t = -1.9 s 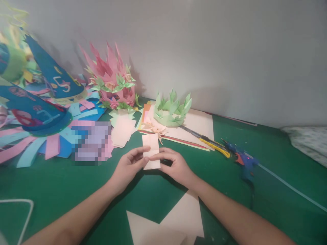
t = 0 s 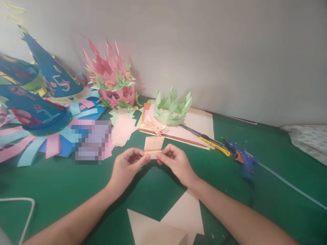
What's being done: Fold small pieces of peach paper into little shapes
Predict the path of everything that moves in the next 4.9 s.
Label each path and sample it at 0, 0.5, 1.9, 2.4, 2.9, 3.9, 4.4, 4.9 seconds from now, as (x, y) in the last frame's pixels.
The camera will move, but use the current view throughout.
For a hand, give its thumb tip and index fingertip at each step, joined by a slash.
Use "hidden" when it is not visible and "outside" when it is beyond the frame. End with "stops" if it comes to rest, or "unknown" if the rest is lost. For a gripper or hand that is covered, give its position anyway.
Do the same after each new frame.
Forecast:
small folded peach paper: (153, 148) (153, 148) (151, 155) (151, 154) (151, 155) (151, 156) (151, 162) (154, 153)
left hand: (150, 156)/(143, 157) (149, 156)/(145, 150) (151, 157)/(150, 159) (151, 158)/(150, 157) (150, 158)/(150, 158) (149, 158)/(148, 161) (147, 162)/(150, 160) (151, 159)/(147, 159)
right hand: (158, 154)/(164, 157) (158, 155)/(163, 151) (155, 158)/(159, 154) (156, 156)/(158, 160) (155, 158)/(157, 159) (152, 162)/(152, 163) (151, 164)/(153, 165) (152, 160)/(149, 155)

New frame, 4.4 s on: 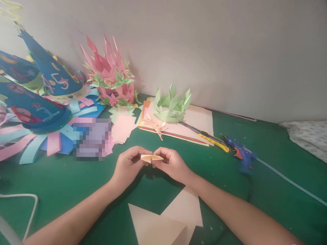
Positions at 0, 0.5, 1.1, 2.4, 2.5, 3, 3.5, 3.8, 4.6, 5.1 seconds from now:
small folded peach paper: (151, 158) (153, 150) (157, 147) (154, 147) (154, 147) (153, 150) (154, 160) (153, 161) (155, 163) (156, 161)
left hand: (147, 158)/(150, 156) (151, 155)/(147, 155) (150, 153)/(145, 155) (147, 151)/(144, 147) (147, 151)/(144, 148) (145, 147)/(145, 146) (149, 152)/(148, 154) (149, 153)/(145, 157) (152, 156)/(145, 161) (150, 155)/(146, 162)
right hand: (151, 160)/(153, 161) (152, 156)/(149, 152) (152, 156)/(151, 155) (156, 153)/(154, 155) (156, 153)/(154, 155) (154, 155)/(151, 153) (158, 152)/(163, 163) (157, 153)/(166, 164) (157, 157)/(169, 161) (158, 155)/(168, 161)

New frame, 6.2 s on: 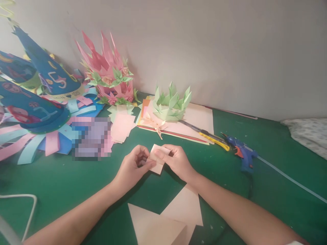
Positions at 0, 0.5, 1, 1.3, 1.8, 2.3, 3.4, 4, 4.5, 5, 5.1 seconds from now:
small folded peach paper: (158, 159) (158, 157) (157, 158) (156, 159) (156, 158) (161, 161) (170, 176) (168, 180) (171, 187) (170, 180) (169, 181)
left hand: (153, 161)/(147, 158) (153, 161)/(154, 159) (152, 158)/(147, 151) (153, 158)/(148, 150) (154, 156)/(151, 155) (158, 158)/(152, 163) (170, 174)/(162, 178) (170, 178)/(165, 179) (172, 185)/(167, 185) (173, 181)/(169, 179) (173, 181)/(169, 178)
right hand: (157, 152)/(162, 159) (158, 150)/(159, 156) (157, 151)/(161, 159) (157, 152)/(160, 160) (157, 150)/(158, 157) (160, 157)/(160, 155) (176, 172)/(180, 185) (174, 174)/(187, 189) (174, 178)/(175, 184) (176, 175)/(173, 170) (176, 175)/(173, 173)

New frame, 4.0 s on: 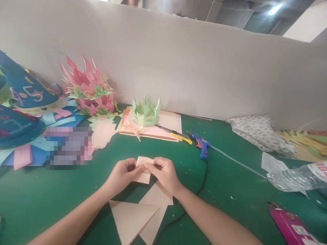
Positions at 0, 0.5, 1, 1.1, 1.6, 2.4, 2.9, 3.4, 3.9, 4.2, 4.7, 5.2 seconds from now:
left hand: (144, 166)/(142, 171) (146, 172)/(143, 175) (146, 168)/(144, 169) (146, 167)/(145, 169) (146, 170)/(143, 177) (147, 176)/(150, 171) (146, 168)/(148, 168) (141, 161)/(143, 166) (141, 162)/(142, 162) (141, 164)/(138, 163) (139, 165)/(140, 167) (141, 164)/(140, 156)
right hand: (147, 164)/(159, 174) (147, 165)/(148, 171) (148, 163)/(147, 160) (149, 163)/(147, 163) (148, 164)/(144, 165) (149, 163)/(146, 164) (148, 164)/(145, 162) (150, 161)/(145, 162) (148, 163)/(143, 159) (150, 163)/(145, 164) (150, 167)/(145, 172) (152, 162)/(146, 163)

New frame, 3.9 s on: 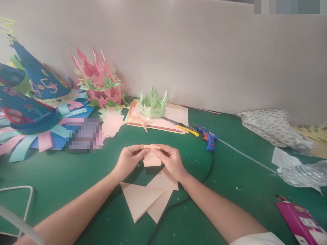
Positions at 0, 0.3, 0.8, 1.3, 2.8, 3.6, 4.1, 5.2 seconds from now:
left hand: (149, 150)/(150, 150) (149, 151)/(146, 150) (147, 152)/(148, 154) (149, 151)/(148, 144) (149, 150)/(147, 151) (148, 149)/(145, 146) (147, 149)/(145, 145) (150, 150)/(148, 150)
right hand: (156, 151)/(151, 147) (157, 151)/(152, 151) (157, 155)/(152, 158) (159, 150)/(154, 150) (154, 151)/(153, 153) (157, 150)/(155, 149) (158, 152)/(154, 151) (157, 149)/(156, 152)

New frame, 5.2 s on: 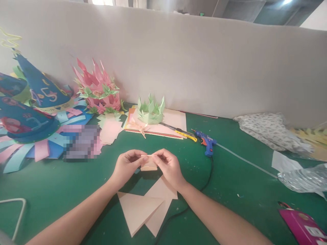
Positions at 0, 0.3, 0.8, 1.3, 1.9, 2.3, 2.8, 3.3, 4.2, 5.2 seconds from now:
small folded peach paper: (149, 163) (149, 164) (151, 163) (147, 168) (149, 159) (153, 155) (150, 157) (151, 161) (151, 158) (150, 162)
left hand: (147, 157)/(145, 157) (148, 157)/(146, 160) (147, 156)/(146, 158) (149, 160)/(147, 163) (144, 153)/(143, 155) (147, 158)/(145, 153) (146, 156)/(142, 151) (146, 158)/(145, 158) (148, 158)/(148, 156) (147, 160)/(147, 165)
right hand: (155, 156)/(154, 159) (155, 155)/(155, 161) (156, 155)/(155, 160) (152, 160)/(150, 164) (156, 155)/(156, 154) (159, 153)/(161, 154) (154, 157)/(155, 152) (155, 156)/(154, 158) (154, 160)/(150, 156) (150, 162)/(152, 168)

